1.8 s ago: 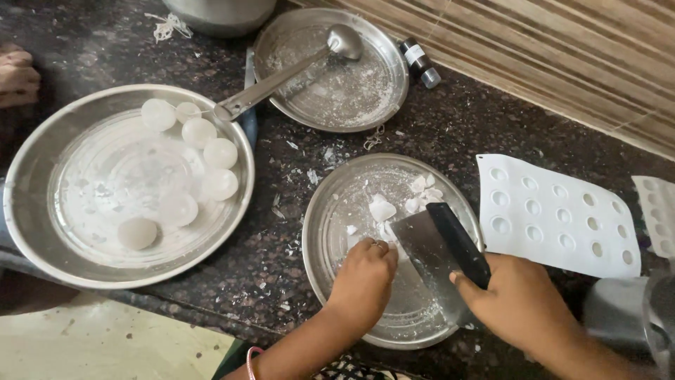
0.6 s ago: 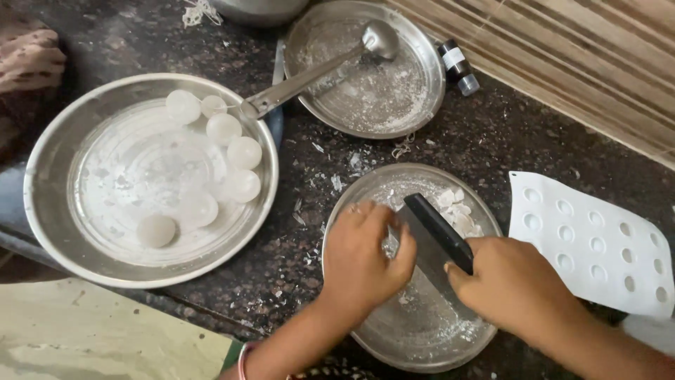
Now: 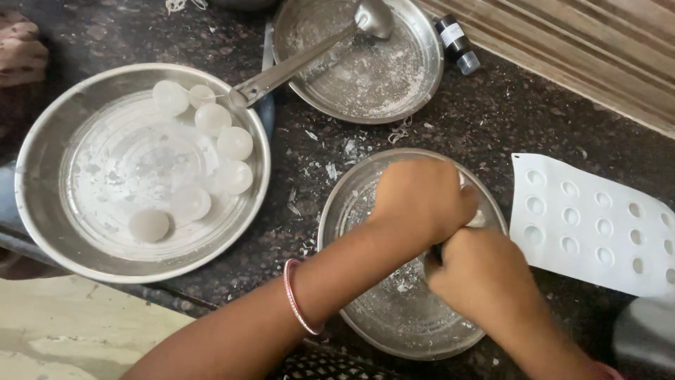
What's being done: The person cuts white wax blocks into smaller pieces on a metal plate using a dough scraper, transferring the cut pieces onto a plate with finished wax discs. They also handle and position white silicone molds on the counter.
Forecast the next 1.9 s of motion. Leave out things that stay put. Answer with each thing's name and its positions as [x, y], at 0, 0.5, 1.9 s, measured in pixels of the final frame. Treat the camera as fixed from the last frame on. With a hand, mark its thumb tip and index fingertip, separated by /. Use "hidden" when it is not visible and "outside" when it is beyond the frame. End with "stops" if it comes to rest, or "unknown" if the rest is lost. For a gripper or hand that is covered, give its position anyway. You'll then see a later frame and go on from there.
steel dough scraper with black handle: [433, 253] [450, 252] [477, 239]
left hand: [467, 196]/[441, 203] [497, 162]/[487, 156] [383, 241]/[374, 224]
right hand: [432, 263]/[451, 272] [453, 239]/[480, 239] [477, 255]/[488, 269]

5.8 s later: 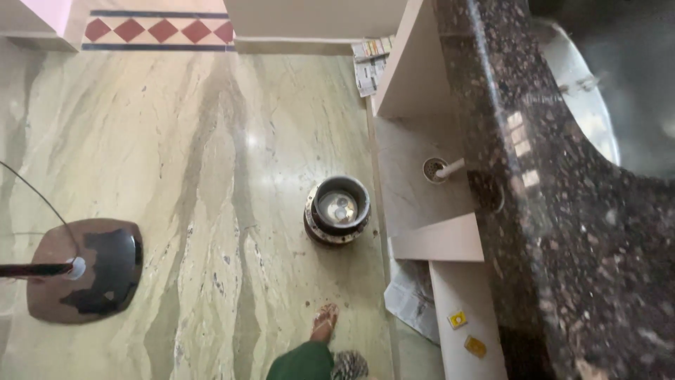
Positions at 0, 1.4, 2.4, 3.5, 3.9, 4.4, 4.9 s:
left hand: outside/[368, 379] outside outside outside outside outside outside
right hand: [573, 348]/[607, 347] outside outside unknown

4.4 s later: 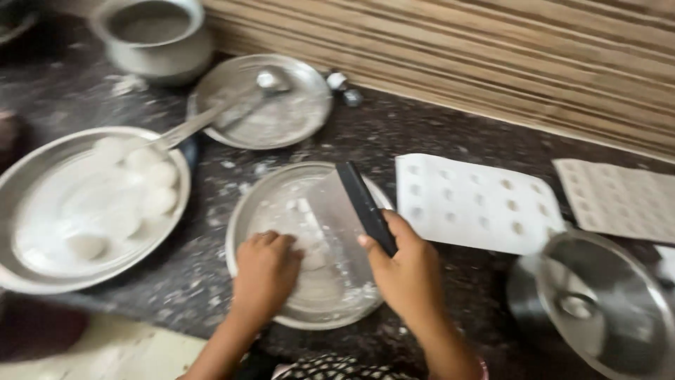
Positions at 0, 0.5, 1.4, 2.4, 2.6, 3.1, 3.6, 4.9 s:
steel dough scraper with black handle: [348, 222] [312, 214] [321, 213] [344, 215] [353, 220] [341, 227] [324, 224] [336, 210]
left hand: [299, 254]/[293, 244] [297, 248]/[290, 236] [321, 182]/[319, 173] [297, 275]/[291, 266] [300, 261]/[300, 242] [306, 279]/[311, 260] [306, 257]/[297, 256] [289, 211]/[288, 196]
right hand: [361, 236]/[378, 213] [326, 231]/[331, 215] [323, 222]/[333, 215] [347, 229]/[365, 233] [355, 230]/[374, 233] [342, 236]/[362, 234] [331, 238]/[353, 239] [342, 226]/[354, 223]

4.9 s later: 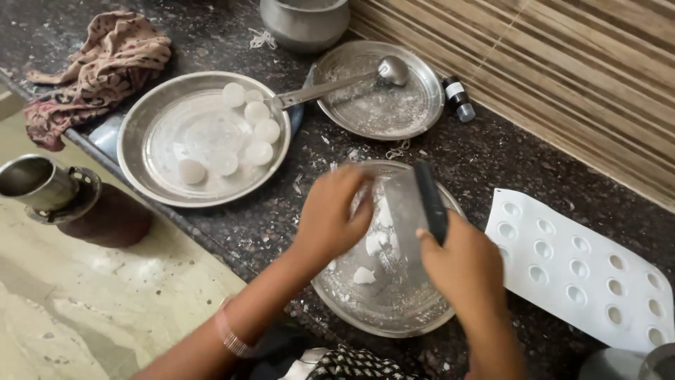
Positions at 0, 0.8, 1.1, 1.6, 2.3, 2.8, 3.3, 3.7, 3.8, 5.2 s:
steel dough scraper with black handle: [413, 216] [384, 236] [345, 255] [359, 246] [366, 238] [379, 231] [405, 237] [398, 219] [384, 190] [463, 235]
left hand: [374, 202]/[377, 186] [371, 279]/[362, 275] [367, 281]/[365, 275] [365, 281]/[364, 278] [369, 275]/[369, 269] [363, 271]/[365, 258] [367, 268]/[365, 265] [366, 262]/[365, 257] [366, 265]/[363, 262] [283, 177]/[281, 165]
right hand: [418, 235]/[430, 236] [392, 265]/[407, 262] [370, 289]/[375, 273] [375, 284]/[386, 265] [378, 277]/[389, 259] [380, 257]/[396, 251] [406, 257]/[417, 255] [391, 226]/[406, 224] [388, 199]/[407, 202] [466, 250]/[482, 258]

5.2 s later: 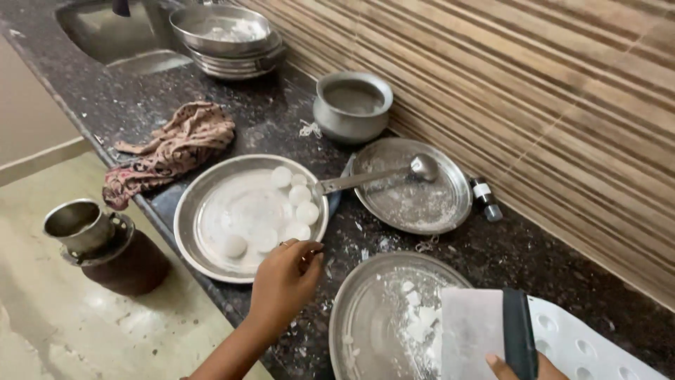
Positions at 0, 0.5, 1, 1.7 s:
steel dough scraper with black handle: [487, 336] hidden hidden [433, 343]
steel ladle: [374, 176] [382, 163] [481, 258] [471, 322]
left hand: [319, 259]/[318, 246] [337, 183]/[340, 169] [414, 303]/[406, 283] [370, 196]/[361, 200]

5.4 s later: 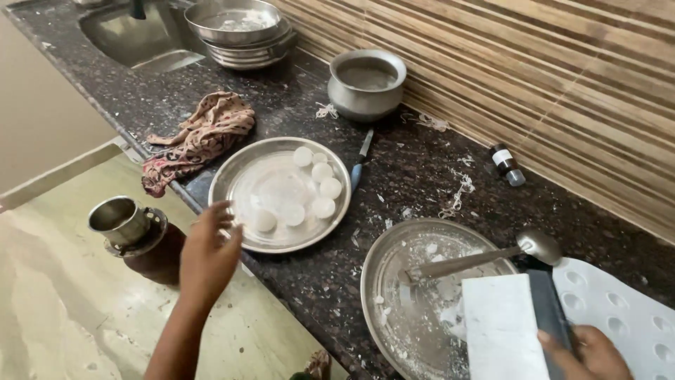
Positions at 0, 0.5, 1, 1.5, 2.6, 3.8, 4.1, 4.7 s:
steel dough scraper with black handle: [517, 327] [552, 326] [587, 325] [556, 333] [447, 318] [476, 325] [430, 277] [430, 287]
round white wax disc: [265, 222] [247, 166] [247, 173] [435, 321] hidden hidden hidden hidden
left hand: [241, 226]/[229, 201] [238, 170]/[263, 165] [225, 162]/[257, 175] [435, 342]/[429, 311] [504, 231]/[506, 219] [495, 284]/[479, 279] [498, 292]/[489, 292] [492, 305]/[486, 301]

